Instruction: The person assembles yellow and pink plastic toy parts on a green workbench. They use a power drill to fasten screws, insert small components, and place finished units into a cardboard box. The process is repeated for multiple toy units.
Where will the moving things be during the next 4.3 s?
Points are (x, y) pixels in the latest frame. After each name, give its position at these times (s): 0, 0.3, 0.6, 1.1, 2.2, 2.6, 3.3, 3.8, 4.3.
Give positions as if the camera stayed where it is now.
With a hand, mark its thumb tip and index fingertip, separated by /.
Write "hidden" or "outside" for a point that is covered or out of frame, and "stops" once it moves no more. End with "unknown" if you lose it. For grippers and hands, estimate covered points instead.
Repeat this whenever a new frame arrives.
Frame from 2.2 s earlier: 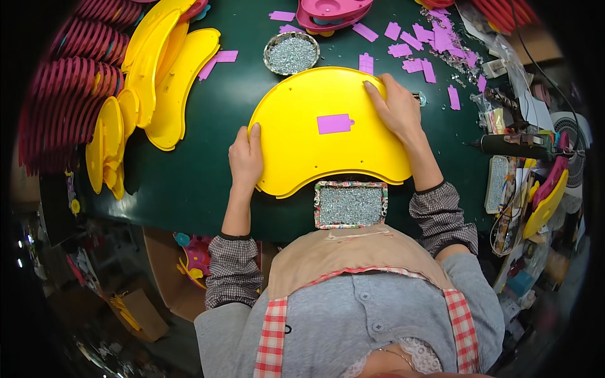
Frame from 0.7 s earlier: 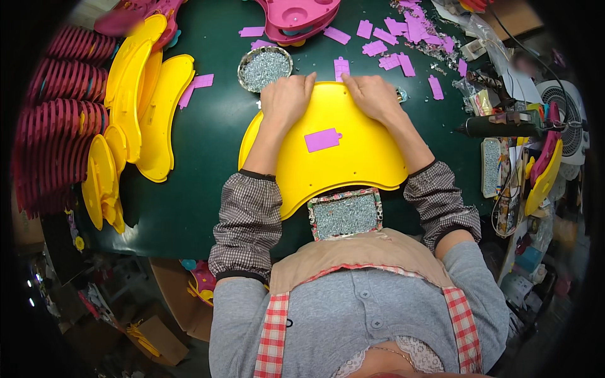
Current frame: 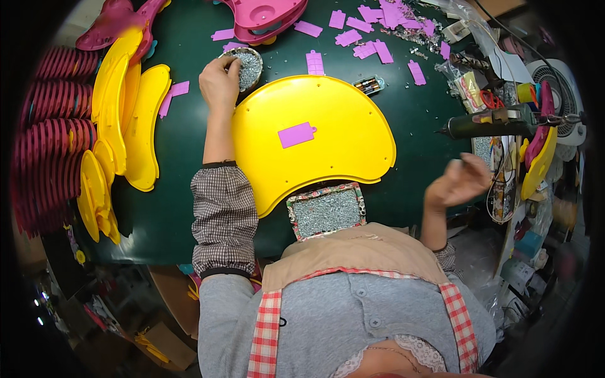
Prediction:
dark green electric screwdriver: (487, 124) (485, 124) (460, 124) (291, 186) (338, 246) (283, 253) (324, 115) (309, 210) (296, 223)
handful of small screws: (233, 60) (237, 63) (317, 151) (315, 166) (332, 161) (334, 156) (308, 148) (328, 168) (327, 175)
left hand: (239, 60)/(234, 61) (247, 65)/(242, 68) (306, 149)/(316, 148) (297, 160)/(314, 160) (316, 157)/(329, 155) (318, 151)/(332, 147) (311, 155)/(307, 148) (329, 173)/(327, 165) (330, 183)/(326, 169)
right hand: (452, 157)/(473, 155) (447, 135)/(467, 107) (435, 189)/(458, 128) (377, 209)/(429, 158) (396, 205)/(447, 158) (389, 220)/(452, 184) (322, 120)/(335, 93) (364, 176)/(389, 126) (369, 183)/(394, 145)

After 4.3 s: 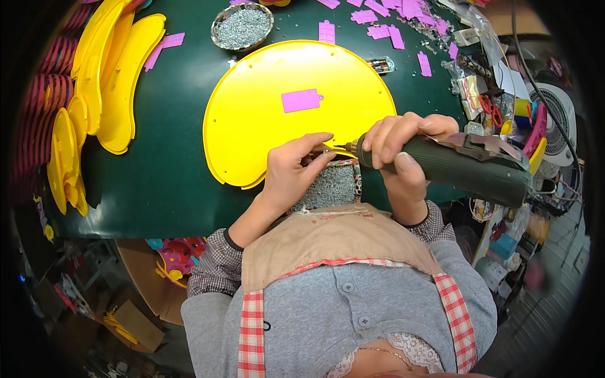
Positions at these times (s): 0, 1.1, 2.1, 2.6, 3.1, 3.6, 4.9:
dark green electric screwdriver: (442, 163) (422, 158) (423, 186) (408, 189) (365, 147) (360, 133) (269, 150)
handful of small screws: (327, 147) (326, 155) (323, 170) (314, 171) (285, 166) (289, 145) hidden
left hand: (329, 156)/(327, 140) (326, 159)/(327, 152) (323, 175)/(322, 168) (313, 176)/(311, 170) (286, 170)/(286, 162) (290, 148)/(283, 148) (323, 193)/(325, 183)
right hand: (391, 155)/(425, 120) (356, 142)/(376, 122) (361, 189)/(384, 137) (346, 191)/(364, 136) (292, 148)/(305, 123) (285, 143)/(293, 115) (219, 177)/(202, 158)

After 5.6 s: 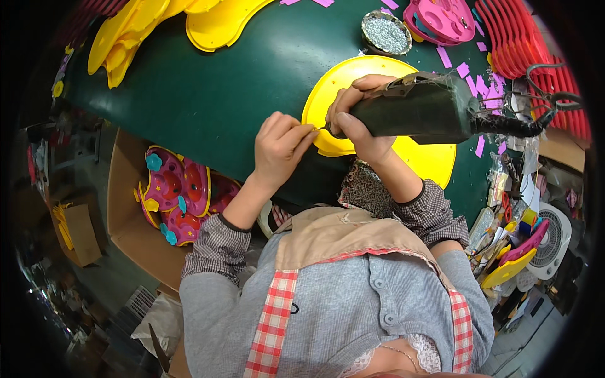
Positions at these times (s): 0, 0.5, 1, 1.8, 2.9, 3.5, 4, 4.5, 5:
dark green electric screwdriver: (405, 112) (396, 112) (393, 108) (457, 122) (473, 103) (498, 169) (502, 153) (455, 71) (503, 109)
handful of small screws: (315, 129) (318, 130) (317, 135) hidden hidden (384, 137) (392, 125) (377, 85) (386, 93)
left hand: (316, 137)/(310, 133) (318, 135)/(313, 131) (318, 139)/(311, 135) (353, 142)/(348, 127) (395, 183)/(393, 176) (380, 142)/(383, 136) (387, 127)/(390, 120) (375, 86)/(376, 82) (383, 95)/(385, 85)
right hand: (335, 116)/(352, 81) (326, 120)/(337, 89) (326, 120)/(337, 90) (383, 99)/(420, 64) (450, 105)/(457, 92) (463, 148)/(489, 125) (464, 127)/(494, 107) (407, 53)/(426, 41) (467, 88)/(491, 63)

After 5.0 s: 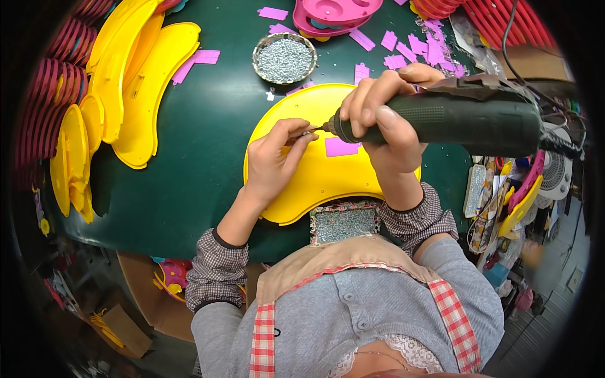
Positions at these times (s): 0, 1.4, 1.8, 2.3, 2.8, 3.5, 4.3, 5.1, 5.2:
yellow and pink toy with purple battery cover: (331, 146) (331, 146) (331, 146) (331, 146) (331, 146) (331, 146) (331, 146) (344, 149) (344, 154)
dark green electric screwdriver: (440, 117) (485, 189) (492, 170) (445, 99) (497, 154) (488, 163) (497, 221) (480, 189) (486, 184)
handful of small screws: (308, 132) (370, 165) (380, 137) (366, 118) (387, 132) (401, 141) (413, 181) hidden hidden
left hand: (307, 136)/(304, 125) (370, 172)/(363, 165) (379, 141)/(374, 137) (363, 124)/(361, 120) (389, 139)/(380, 135) (402, 148)/(399, 142) (409, 182)/(412, 178) (345, 97)/(310, 81) (344, 107)/(302, 83)
right hand: (381, 112)/(403, 56) (459, 178)/(483, 144) (466, 152)/(489, 125) (394, 84)/(412, 73) (464, 138)/(488, 105) (449, 138)/(468, 124) (475, 199)/(498, 184) (455, 177)/(474, 162) (463, 168)/(475, 158)

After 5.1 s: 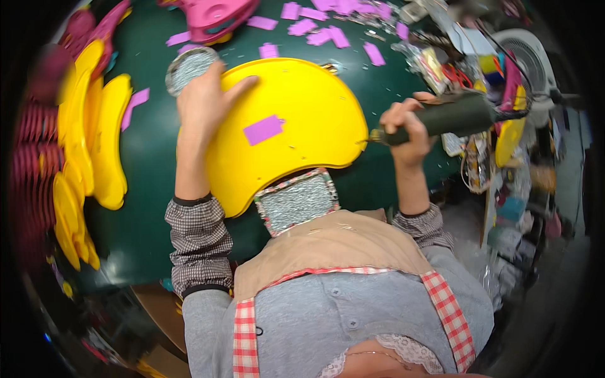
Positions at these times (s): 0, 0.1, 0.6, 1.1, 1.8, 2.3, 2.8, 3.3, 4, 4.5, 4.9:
yellow and pink toy with purple battery cover: (274, 128) (261, 132) (169, 307) (164, 332) (194, 321) (194, 321) (194, 321) (194, 321) (194, 321) hidden hidden
dark green electric screwdriver: (440, 118) (455, 114) hidden hidden hidden hidden hidden hidden hidden (448, 75) (448, 75)
pink crescent toy with flower knobs: hidden hidden hidden (200, 273) (190, 278) (197, 249) (199, 249) (199, 249) (199, 249) hidden hidden
pink toy shell with wiring: (213, 13) (213, 13) (213, 13) (213, 13) (213, 13) (213, 13) (213, 13) (213, 13) (213, 13) outside outside
left hand: (252, 80)/(220, 79) (238, 90)/(200, 86) (147, 317)/(138, 311) (179, 331)/(171, 339) (214, 270)/(193, 268) (220, 232)/(206, 241) (237, 281)/(227, 294) (260, 285)/(262, 289) (152, 298)/(149, 302) (130, 122)/(109, 113) (181, 79)/(160, 60)
right hand: (404, 115)/(421, 91) (420, 106)/(431, 90) (424, 78)/(449, 71) (360, 48)/(361, 31) (304, 60)/(291, 52) (273, 76)/(261, 71) (286, 74)/(272, 71) (249, 102)/(234, 103) (252, 62)/(249, 49) (249, 4)/(272, 2) (297, 10)/(304, 8)

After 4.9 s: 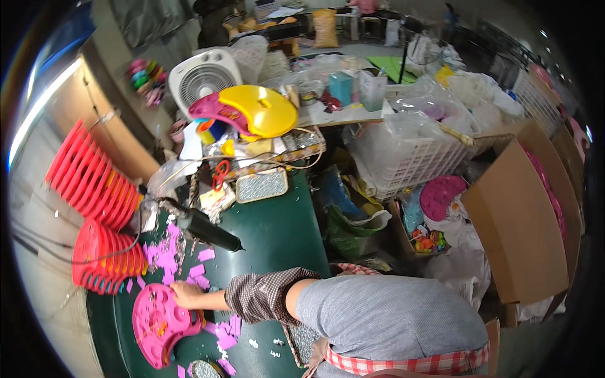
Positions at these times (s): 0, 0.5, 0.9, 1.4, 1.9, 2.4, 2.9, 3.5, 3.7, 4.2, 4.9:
pink toy shell with wiring: (163, 319) (212, 333) (244, 338) (252, 356) (268, 357) (257, 335) stops
left hand: outside (208, 343)/(188, 346) (206, 342)/(187, 344) outside outside outside outside outside outside outside outside
right hand: (174, 295)/(173, 288) (209, 324)/(207, 326) (231, 330)/(223, 326) (281, 369)/(270, 367) (252, 364)/(242, 363) (237, 377)/outside outside (266, 377)/outside outside outside (312, 377)/outside

